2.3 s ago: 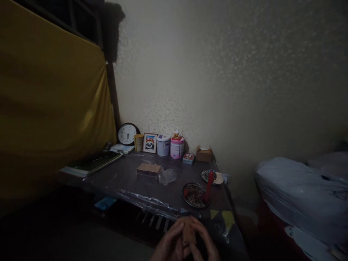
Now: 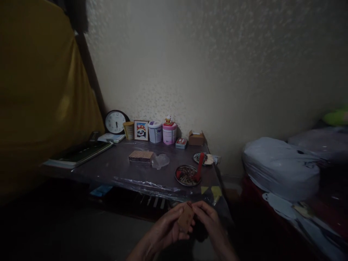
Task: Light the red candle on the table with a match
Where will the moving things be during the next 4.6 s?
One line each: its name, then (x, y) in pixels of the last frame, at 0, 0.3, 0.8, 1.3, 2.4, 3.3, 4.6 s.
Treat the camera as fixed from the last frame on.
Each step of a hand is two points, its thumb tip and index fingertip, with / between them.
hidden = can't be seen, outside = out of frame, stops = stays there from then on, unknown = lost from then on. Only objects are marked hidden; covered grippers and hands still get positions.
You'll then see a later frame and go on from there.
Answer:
small brown matchbox: (186, 217) (185, 218) (183, 218) (182, 219) (181, 221) stops
left hand: (183, 209)/(192, 205) (183, 208)/(192, 204) (181, 209)/(189, 207) (181, 210)/(188, 209) (181, 212)/(189, 208) (182, 212)/(189, 210) (182, 212)/(189, 214)
right hand: (193, 206)/(191, 211) (194, 205)/(192, 209) (193, 211)/(187, 210) (191, 211)/(188, 212) (191, 213)/(188, 213) (191, 215)/(187, 214) (190, 218)/(184, 218)

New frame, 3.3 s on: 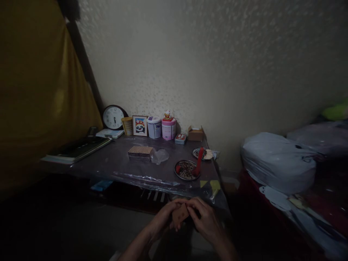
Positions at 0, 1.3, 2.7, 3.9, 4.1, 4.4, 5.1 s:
small brown matchbox: (180, 214) (179, 215) (180, 218) (173, 200) (173, 201) (175, 201) (178, 198)
wooden matchstick: hidden hidden (187, 212) (186, 198) (186, 197) (186, 198) (186, 200)
left hand: (181, 205)/(188, 203) (182, 205)/(188, 207) (180, 208)/(187, 206) (171, 190)/(175, 192) (172, 191)/(174, 193) (174, 190)/(175, 195) (182, 195)/(183, 198)
right hand: (190, 208)/(186, 207) (189, 211)/(183, 211) (191, 215)/(189, 216) (186, 202)/(184, 203) (185, 201)/(185, 204) (180, 207)/(181, 209) (187, 202)/(189, 202)

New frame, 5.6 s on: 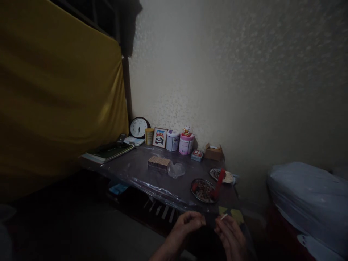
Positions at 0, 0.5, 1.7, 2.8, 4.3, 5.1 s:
wooden matchstick: (223, 217) (222, 218) (212, 223) (211, 220) (225, 221) (227, 216)
right hand: (218, 221)/(220, 219) (226, 219)/(223, 216) (219, 228)/(215, 223) (217, 229)/(213, 223) (232, 228)/(229, 227) (237, 224)/(232, 224)

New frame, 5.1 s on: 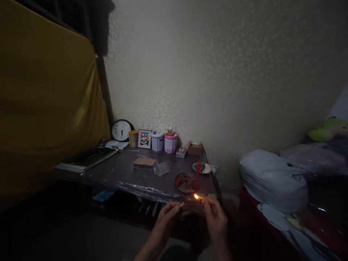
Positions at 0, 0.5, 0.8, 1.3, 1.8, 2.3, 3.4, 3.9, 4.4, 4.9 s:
small brown matchbox: (184, 207) (173, 204) (171, 201) (176, 191) (176, 195) stops
wooden matchstick: (200, 198) (204, 193) (209, 187) (212, 177) (212, 173) (212, 168) (205, 163) stops
left hand: (179, 207)/(181, 206) (171, 203)/(174, 202) (168, 198)/(171, 198) (173, 190)/(174, 191) (172, 193)/(175, 194) stops
right hand: (206, 202)/(205, 203) (210, 197)/(208, 197) (215, 189)/(213, 189) (216, 181)/(215, 180) (217, 175)/(216, 175) (217, 171)/(217, 172) (209, 165)/(209, 166) stops

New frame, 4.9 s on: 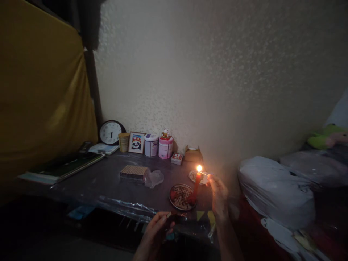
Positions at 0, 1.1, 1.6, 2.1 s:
wooden matchstick: (204, 173) (236, 188) (234, 192) (225, 190)
right hand: (210, 177)/(208, 177) (260, 191)/(257, 195) (239, 197)/(239, 195) (228, 193)/(229, 192)

